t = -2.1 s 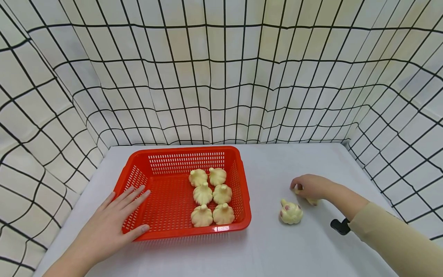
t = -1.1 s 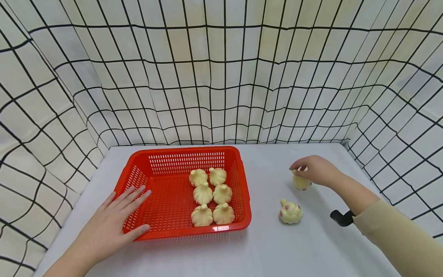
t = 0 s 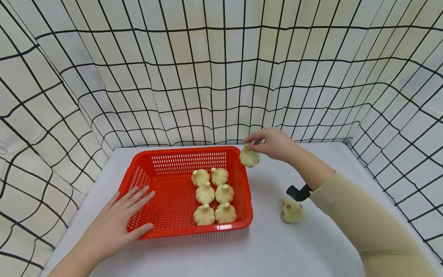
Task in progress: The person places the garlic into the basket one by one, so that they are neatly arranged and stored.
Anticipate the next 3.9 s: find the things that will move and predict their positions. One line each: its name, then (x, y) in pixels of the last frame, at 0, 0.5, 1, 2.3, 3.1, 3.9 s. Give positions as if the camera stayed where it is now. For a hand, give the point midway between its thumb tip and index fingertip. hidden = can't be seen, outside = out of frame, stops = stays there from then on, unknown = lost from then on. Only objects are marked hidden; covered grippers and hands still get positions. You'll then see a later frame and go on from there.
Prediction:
garlic bulb: (249, 157) (223, 155) (197, 161) (182, 178) (186, 180) (186, 181)
right hand: (237, 147) (210, 146) (183, 152) (172, 170) (178, 172) (178, 164)

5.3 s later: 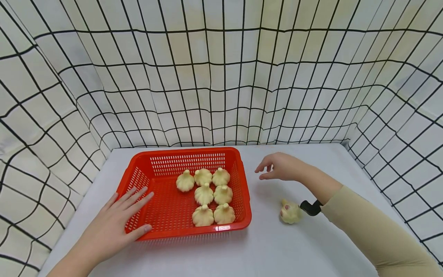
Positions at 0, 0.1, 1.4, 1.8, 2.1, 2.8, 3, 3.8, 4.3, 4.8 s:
garlic bulb: (291, 213) (291, 213) (290, 213) (289, 207) (288, 206) (290, 209) (290, 209) (288, 202) (280, 187) (271, 172)
right hand: (249, 176) (256, 181) (276, 210) (276, 208) (273, 207) (265, 203) (265, 202) (266, 196) (263, 179) (258, 164)

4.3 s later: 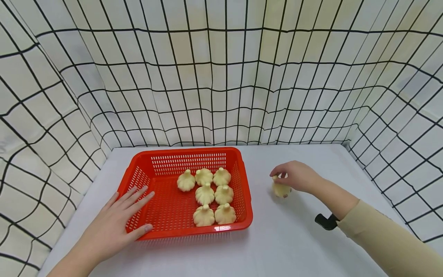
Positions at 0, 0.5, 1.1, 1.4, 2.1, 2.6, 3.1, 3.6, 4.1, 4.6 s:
garlic bulb: (281, 188) (272, 173) (255, 160) (241, 157) (204, 166) (184, 181) (182, 193) (185, 199) stops
right hand: (264, 179) (259, 164) (242, 151) (229, 147) (193, 157) (174, 170) (170, 183) (176, 191) (176, 195) (174, 195)

